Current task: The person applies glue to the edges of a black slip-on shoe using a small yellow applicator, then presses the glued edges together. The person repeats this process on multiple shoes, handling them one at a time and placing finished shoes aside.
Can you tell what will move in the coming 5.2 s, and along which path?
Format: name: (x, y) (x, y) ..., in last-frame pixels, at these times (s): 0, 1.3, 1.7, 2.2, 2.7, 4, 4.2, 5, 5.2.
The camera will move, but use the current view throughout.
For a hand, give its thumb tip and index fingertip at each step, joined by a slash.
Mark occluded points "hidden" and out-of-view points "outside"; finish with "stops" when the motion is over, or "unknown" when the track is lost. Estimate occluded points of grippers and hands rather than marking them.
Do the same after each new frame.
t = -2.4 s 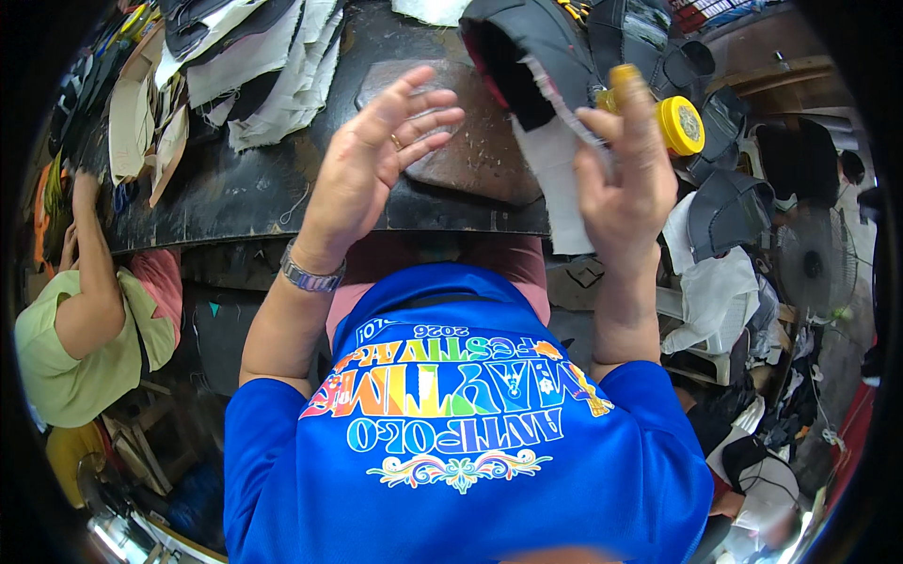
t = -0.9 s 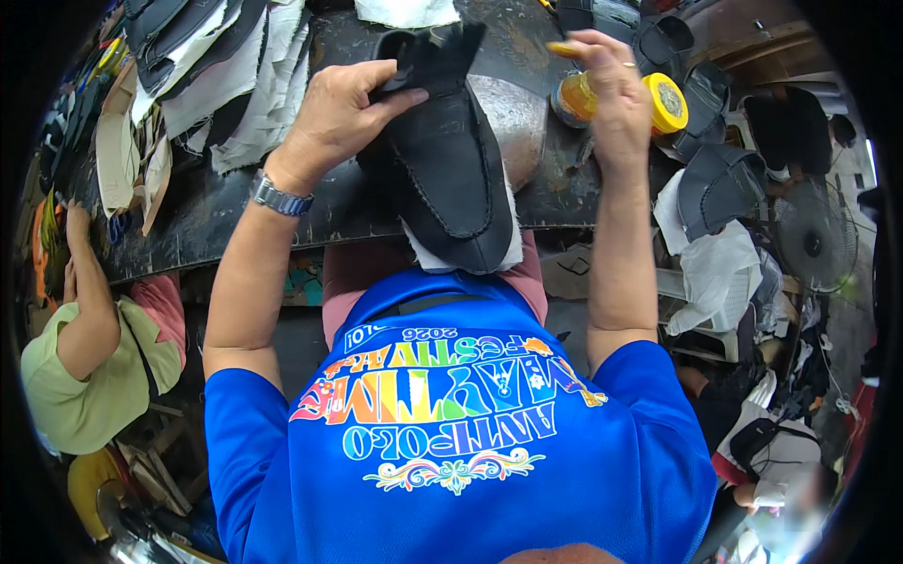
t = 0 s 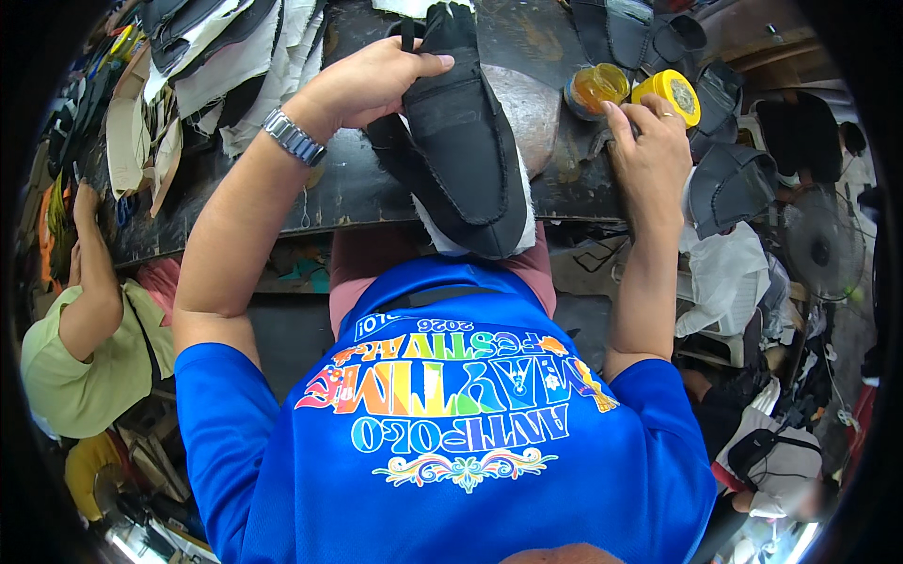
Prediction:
black leather shoe upper with white lining: (459, 141) (447, 119) (454, 124) (445, 128) (453, 130) (456, 136) (456, 129) (461, 136) (450, 130)
left hand: (452, 58)/(458, 75) (431, 52)/(444, 61) (431, 45)/(446, 58) (429, 45)/(446, 56) (423, 46)/(440, 55) (429, 43)/(446, 57) (419, 26)/(440, 40) (421, 36)/(454, 47) (419, 35)/(453, 45)
right hand: (608, 104)/(625, 95) (427, 153)/(420, 114) (458, 141)/(472, 92) (431, 165)/(422, 117) (459, 157)/(462, 115) (545, 106)/(561, 73) (609, 100)/(617, 76) (467, 115)/(478, 75) (429, 151)/(433, 102)

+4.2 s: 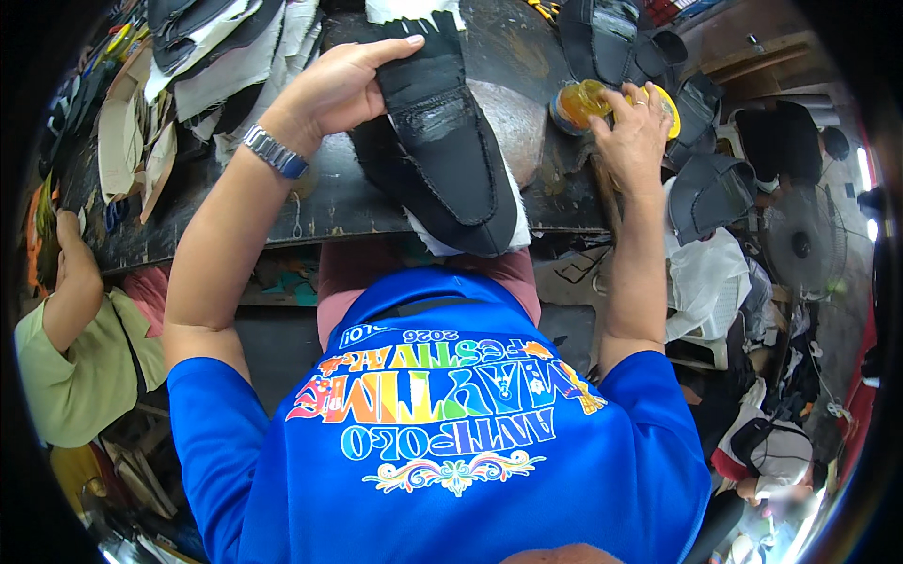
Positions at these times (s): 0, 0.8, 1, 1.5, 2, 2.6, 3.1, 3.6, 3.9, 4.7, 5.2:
black leather shoe upper with white lining: (444, 144) (448, 149) (437, 144) (446, 150) (432, 164) (447, 156) (458, 153) (455, 166) (466, 157) outside outside
black leather shoe upper with white lining: (412, 8) (412, 8) (412, 8) (412, 8) (412, 8) (412, 8) (412, 8) (412, 8) (412, 8) (412, 8) outside
left hand: (417, 42)/(435, 55) (417, 51)/(448, 63) (415, 50)/(447, 61) (417, 52)/(450, 62) (410, 50)/(446, 60) (407, 50)/(453, 62) (408, 57)/(455, 71) (386, 47)/(448, 62) (369, 22)/(440, 31) (411, 182)/(400, 135) (410, 176)/(403, 140)
right hand: (592, 115)/(601, 92) (460, 129)/(470, 91) (423, 164)/(427, 117) (444, 125)/(458, 80) (417, 153)/(409, 110) (445, 154)/(442, 120) (478, 104)/(494, 65) (494, 157)/(549, 87) (543, 161)/(557, 100) outside outside

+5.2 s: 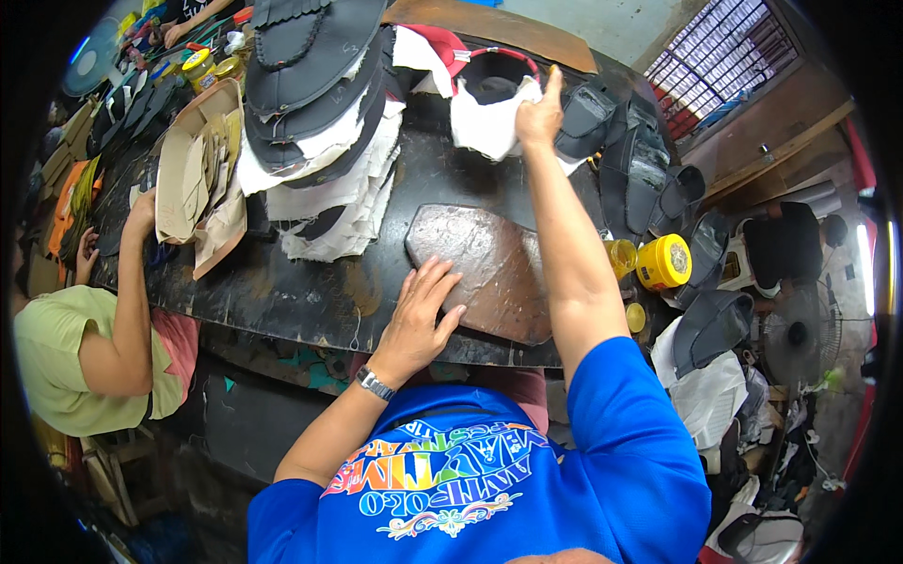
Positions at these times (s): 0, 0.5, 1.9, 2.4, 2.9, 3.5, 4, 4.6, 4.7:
black leather shoe upper with white lining: (494, 104) (479, 296) (499, 319) (501, 312) (502, 322) (500, 326) (501, 329) (486, 335) (491, 337)
left hand: (459, 309)/(458, 276) (411, 280)/(398, 234) (466, 270)/(453, 216) (490, 284)/(487, 216) (495, 281)/(497, 222) (508, 256)/(501, 243) (506, 264)/(510, 233) (466, 303)/(474, 228) (465, 304)/(474, 229)
right hand: (530, 98)/(558, 63) (531, 283)/(567, 228) (541, 262)/(581, 200) (525, 258)/(512, 224) (533, 214)/(562, 164) (530, 261)/(570, 204) (520, 266)/(514, 186) (506, 268)/(498, 210) (511, 262)/(519, 195)

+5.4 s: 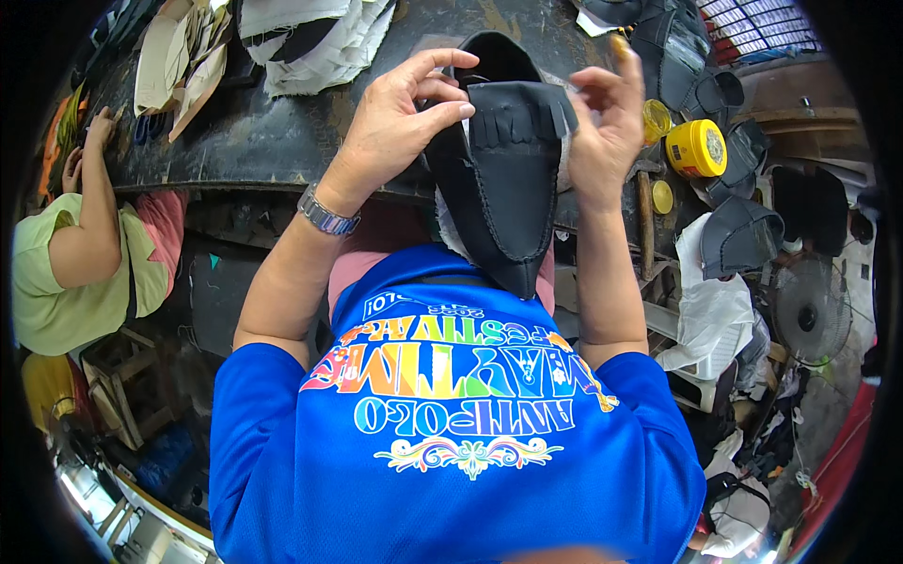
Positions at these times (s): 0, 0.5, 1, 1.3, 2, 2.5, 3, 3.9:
black leather shoe upper with white lining: (504, 164) (485, 182) (479, 182) (482, 186) (508, 175) (495, 180) (485, 184) (516, 182)
left hand: (468, 112)/(475, 61) (475, 138)/(489, 73) (481, 136)/(487, 78) (481, 138)/(487, 79) (475, 146)/(494, 89) (480, 117)/(500, 78) (498, 125)/(498, 69) (503, 115)/(528, 87)
right hand: (568, 92)/(624, 47) (482, 154)/(510, 76) (500, 140)/(499, 70) (489, 154)/(502, 72) (534, 127)/(563, 38) (491, 146)/(529, 59) (506, 131)/(500, 60) (524, 152)/(541, 60)

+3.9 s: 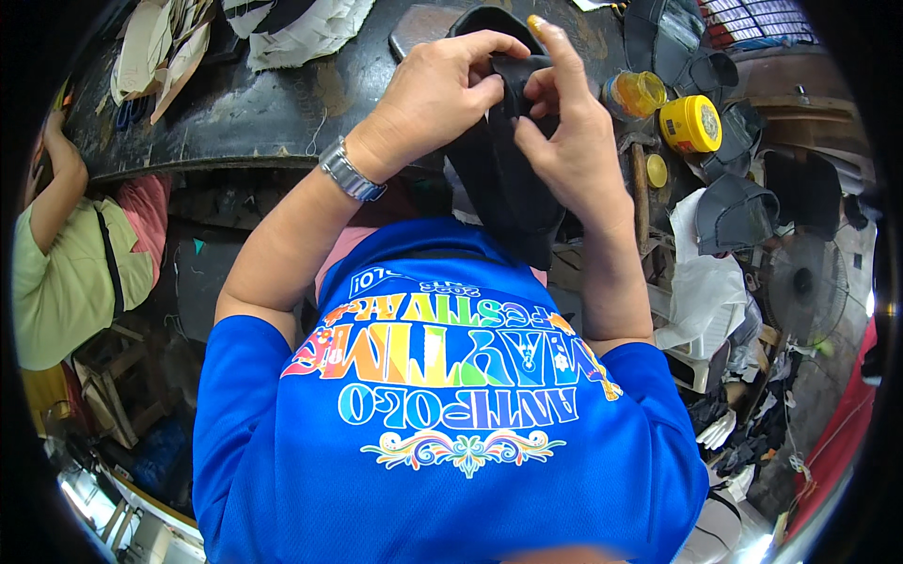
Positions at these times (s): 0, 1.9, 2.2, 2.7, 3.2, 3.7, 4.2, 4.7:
black leather shoe upper with white lining: (508, 148) (513, 147) (503, 146) (514, 145) (523, 153) (527, 152) (486, 165) (470, 191)
left hand: (494, 80)/(520, 53) (500, 99)/(541, 55) (504, 105)/(535, 51) (497, 102)/(523, 49) (508, 110)/(541, 71) (511, 107)/(544, 61) (519, 53)/(534, 16) (507, 156)/(540, 30)
right hand: (516, 118)/(534, 23) (523, 117)/(569, 32) (525, 111)/(548, 23) (568, 104)/(593, 12) (597, 108)/(639, 48) (583, 121)/(581, 31) (586, 82)/(524, 26) (561, 111)/(495, 51)

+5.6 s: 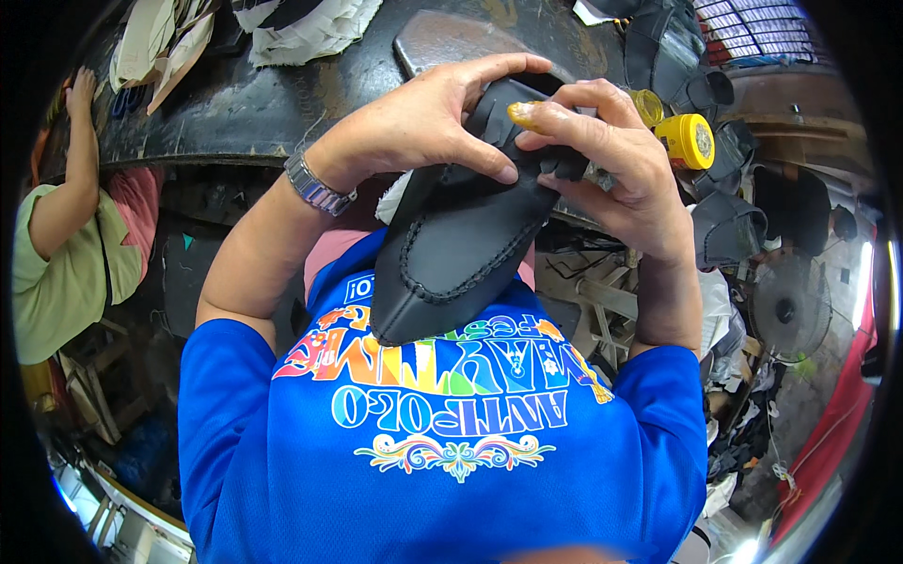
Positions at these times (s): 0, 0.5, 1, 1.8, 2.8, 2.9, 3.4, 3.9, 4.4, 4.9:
black leather shoe upper with white lining: (466, 211) (465, 214) (468, 211) (463, 214) (460, 213) (458, 215) (473, 207) (473, 198) (471, 190) (470, 191)
left hand: (512, 181)/(551, 67) (510, 184)/(538, 64) (514, 177)/(542, 63) (494, 172)/(529, 68) (493, 130)/(513, 48) (491, 128)/(511, 49) (492, 152)/(525, 69) (498, 111)/(527, 87) (522, 95)/(543, 79) (517, 101)/(534, 76)
right hand: (558, 180)/(524, 113) (536, 170)/(507, 112) (569, 119)/(620, 36) (530, 146)/(499, 76) (508, 144)/(446, 42) (497, 155)/(430, 60) (591, 82)/outside (573, 79)/outside (549, 115)/(571, 29) (564, 89)/outside

